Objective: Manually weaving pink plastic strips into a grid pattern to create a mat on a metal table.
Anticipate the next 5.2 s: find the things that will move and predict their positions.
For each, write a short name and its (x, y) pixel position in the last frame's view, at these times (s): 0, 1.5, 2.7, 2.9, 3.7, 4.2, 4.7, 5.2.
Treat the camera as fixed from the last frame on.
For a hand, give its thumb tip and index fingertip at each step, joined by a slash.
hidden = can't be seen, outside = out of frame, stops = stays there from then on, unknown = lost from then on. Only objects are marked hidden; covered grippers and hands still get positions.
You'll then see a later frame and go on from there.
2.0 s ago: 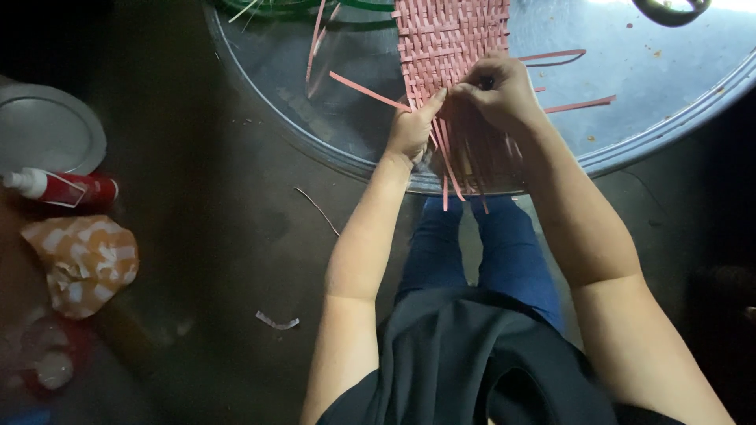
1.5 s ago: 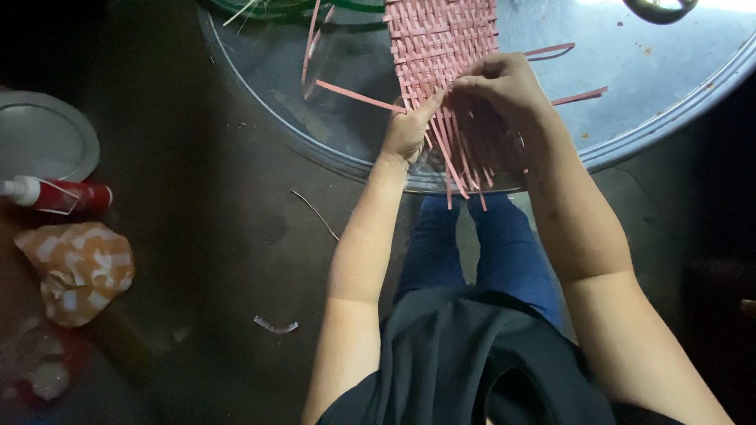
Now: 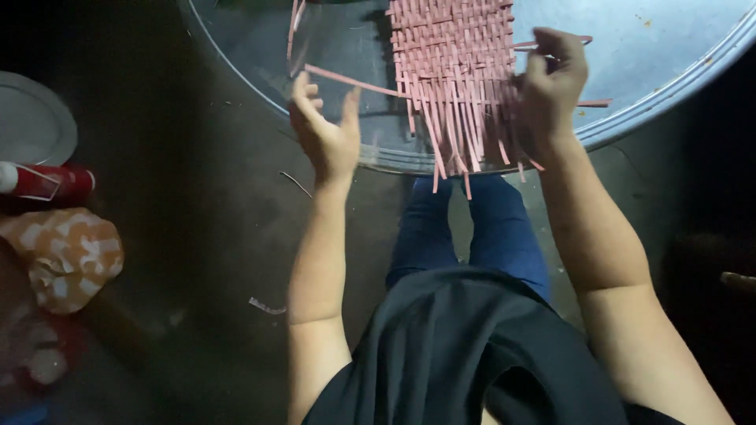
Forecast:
pink woven plastic mat: (455, 61) (455, 56) (458, 57) (457, 61) (456, 51) (455, 50) (461, 47) (464, 51)
left hand: (354, 92)/(306, 76) (425, 73)/(419, 80) (425, 98)/(458, 84) (398, 105)/(425, 84) (482, 85)/(494, 64) (474, 85)/(492, 61) (477, 86)/(498, 65) (468, 87)/(479, 63)
right hand: (536, 55)/(533, 33) (467, 92)/(458, 77) (529, 75)/(524, 72) (525, 73)/(529, 73) (518, 75)/(510, 74) (519, 76)/(522, 76) (508, 74)/(511, 70) (494, 80)/(489, 74)

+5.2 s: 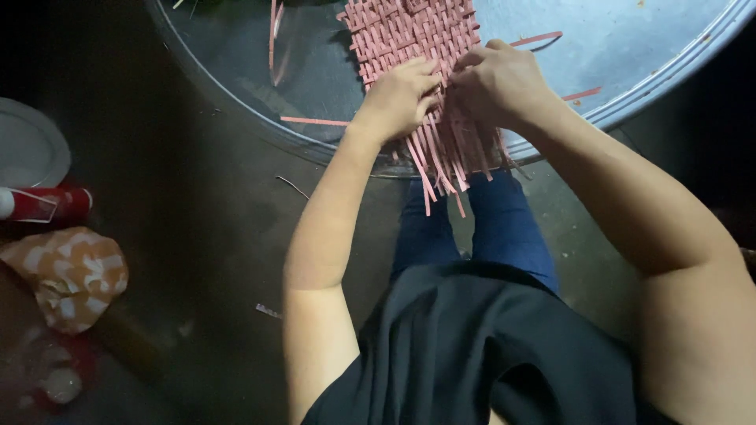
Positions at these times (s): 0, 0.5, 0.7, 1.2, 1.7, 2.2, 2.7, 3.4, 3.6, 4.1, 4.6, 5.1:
pink woven plastic mat: (423, 66) (422, 63) (422, 64) (419, 68) (414, 70) (415, 74) (404, 72) (409, 69) stops
left hand: (435, 99)/(441, 73) (435, 99)/(443, 79) (432, 93)/(443, 79) (465, 89)/(457, 75) (457, 93)/(451, 80) (459, 95)/(447, 93) (410, 83)/(416, 70) (425, 125)/(440, 108) (422, 122)/(439, 106) (421, 117)/(429, 107) (423, 116)/(425, 76) (421, 111)/(425, 80)
right hand: (459, 89)/(453, 83) (455, 95)/(453, 87) (454, 93)/(449, 84) (495, 71)/(491, 67) (486, 77)/(477, 75) (490, 75)/(478, 83) (488, 95)/(483, 82) (484, 100)/(481, 98) (485, 95)/(482, 101) (482, 91)/(481, 94) (449, 110)/(435, 104) (448, 102)/(437, 100)

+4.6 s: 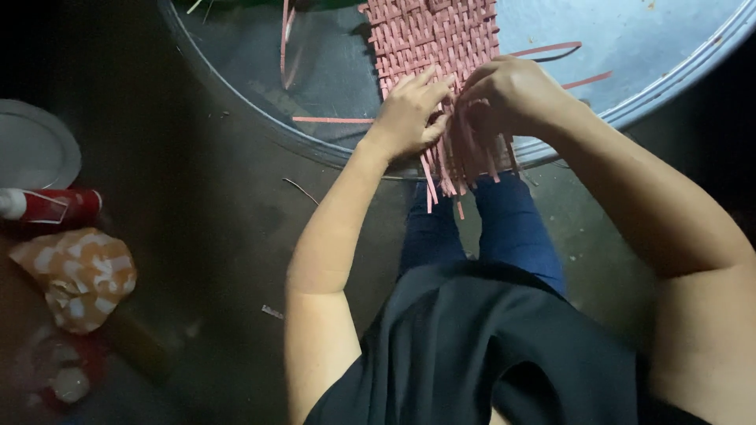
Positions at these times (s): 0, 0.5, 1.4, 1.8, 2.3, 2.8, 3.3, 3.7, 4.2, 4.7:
left hand: (447, 117)/(453, 78) (446, 112)/(453, 82) (423, 72)/(424, 50) (391, 106)/(404, 90) (403, 118)/(405, 97) (401, 109)/(403, 109) (397, 106)/(400, 110) (401, 115)/(405, 115) (392, 120)/(407, 98) (393, 111)/(400, 107)
right hand: (473, 114)/(460, 107) (474, 106)/(463, 103) (436, 98)/(428, 95) (425, 107)/(422, 106) (423, 113)/(426, 103) (422, 124)/(425, 113) (425, 106)/(423, 103) (431, 100)/(425, 104) (436, 104)/(436, 108) (445, 109)/(429, 105)

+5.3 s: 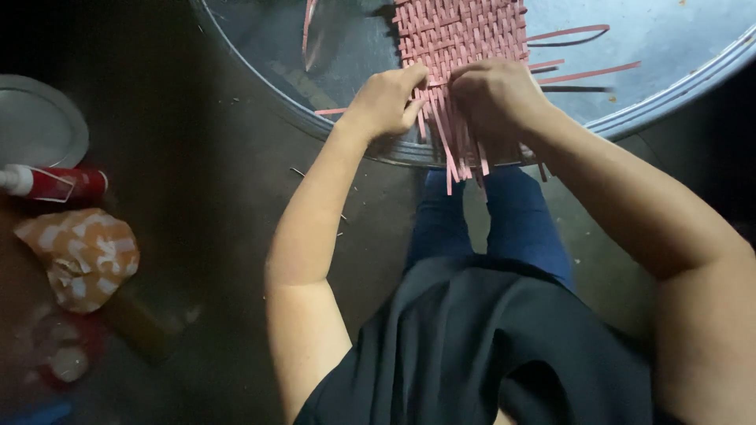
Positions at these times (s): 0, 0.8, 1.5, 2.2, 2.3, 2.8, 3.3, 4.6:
left hand: (423, 105)/(426, 82) (491, 90)/(500, 68) (488, 101)/(502, 84) (491, 93)/(506, 78) (495, 93)/(503, 48) (467, 88)/(468, 80) (463, 95)/(461, 89) (462, 98)/(471, 83)
right hand: (451, 90)/(450, 96) (531, 79)/(535, 78) (533, 83)/(523, 82) (531, 73)/(534, 65) (510, 80)/(510, 76) (501, 83)/(497, 76) (495, 84)/(493, 77) (496, 89)/(492, 95)

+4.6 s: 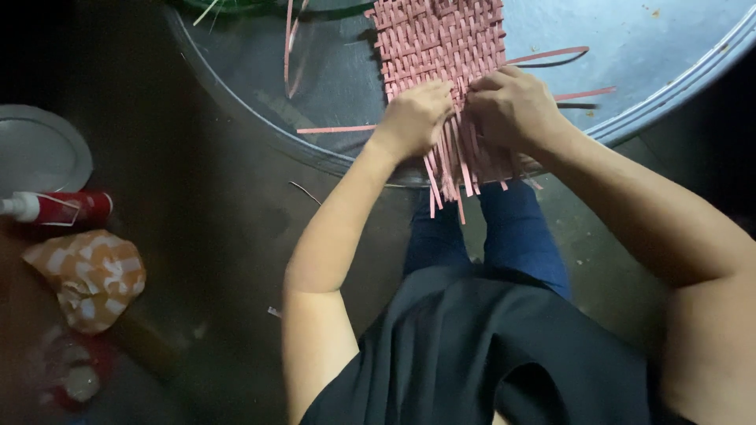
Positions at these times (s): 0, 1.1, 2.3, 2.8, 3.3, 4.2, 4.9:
left hand: (447, 113)/(456, 98) (411, 119)/(415, 112) (402, 121)/(409, 105) (396, 120)/(407, 106) (438, 100)/(425, 87) (478, 112)/(479, 100) (469, 102)/(475, 98)
right hand: (479, 104)/(476, 110) (424, 109)/(425, 105) (416, 113)/(420, 112) (420, 109)/(416, 106) (486, 105)/(487, 99) (518, 90)/(510, 92) (497, 101)/(483, 95)

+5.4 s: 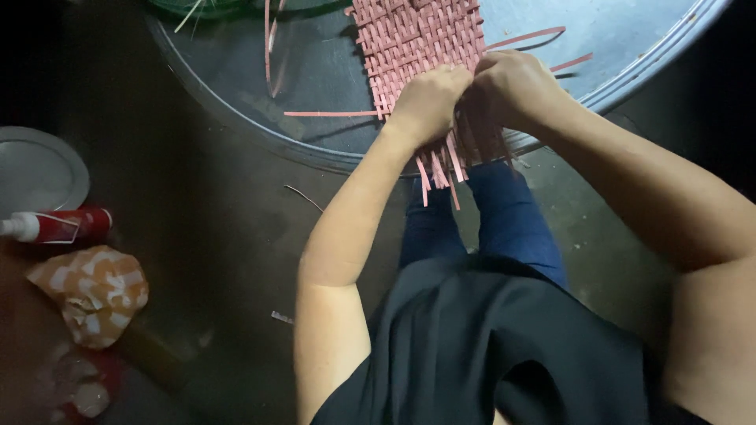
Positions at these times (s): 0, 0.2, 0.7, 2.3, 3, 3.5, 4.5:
pink woven plastic mat: (425, 65) (425, 67) (425, 68) (409, 76) (419, 63) (435, 105) (444, 109)
left hand: (444, 99)/(464, 87) (453, 95)/(462, 91) (450, 96)/(458, 93) (384, 181)/(375, 127) (227, 25)/(214, 55) (346, 20)/(344, 21) (423, 36)/(399, 3)
right hand: (472, 95)/(471, 92) (468, 96)/(472, 93) (474, 96)/(480, 92) (521, 43)/(508, 34) unknown

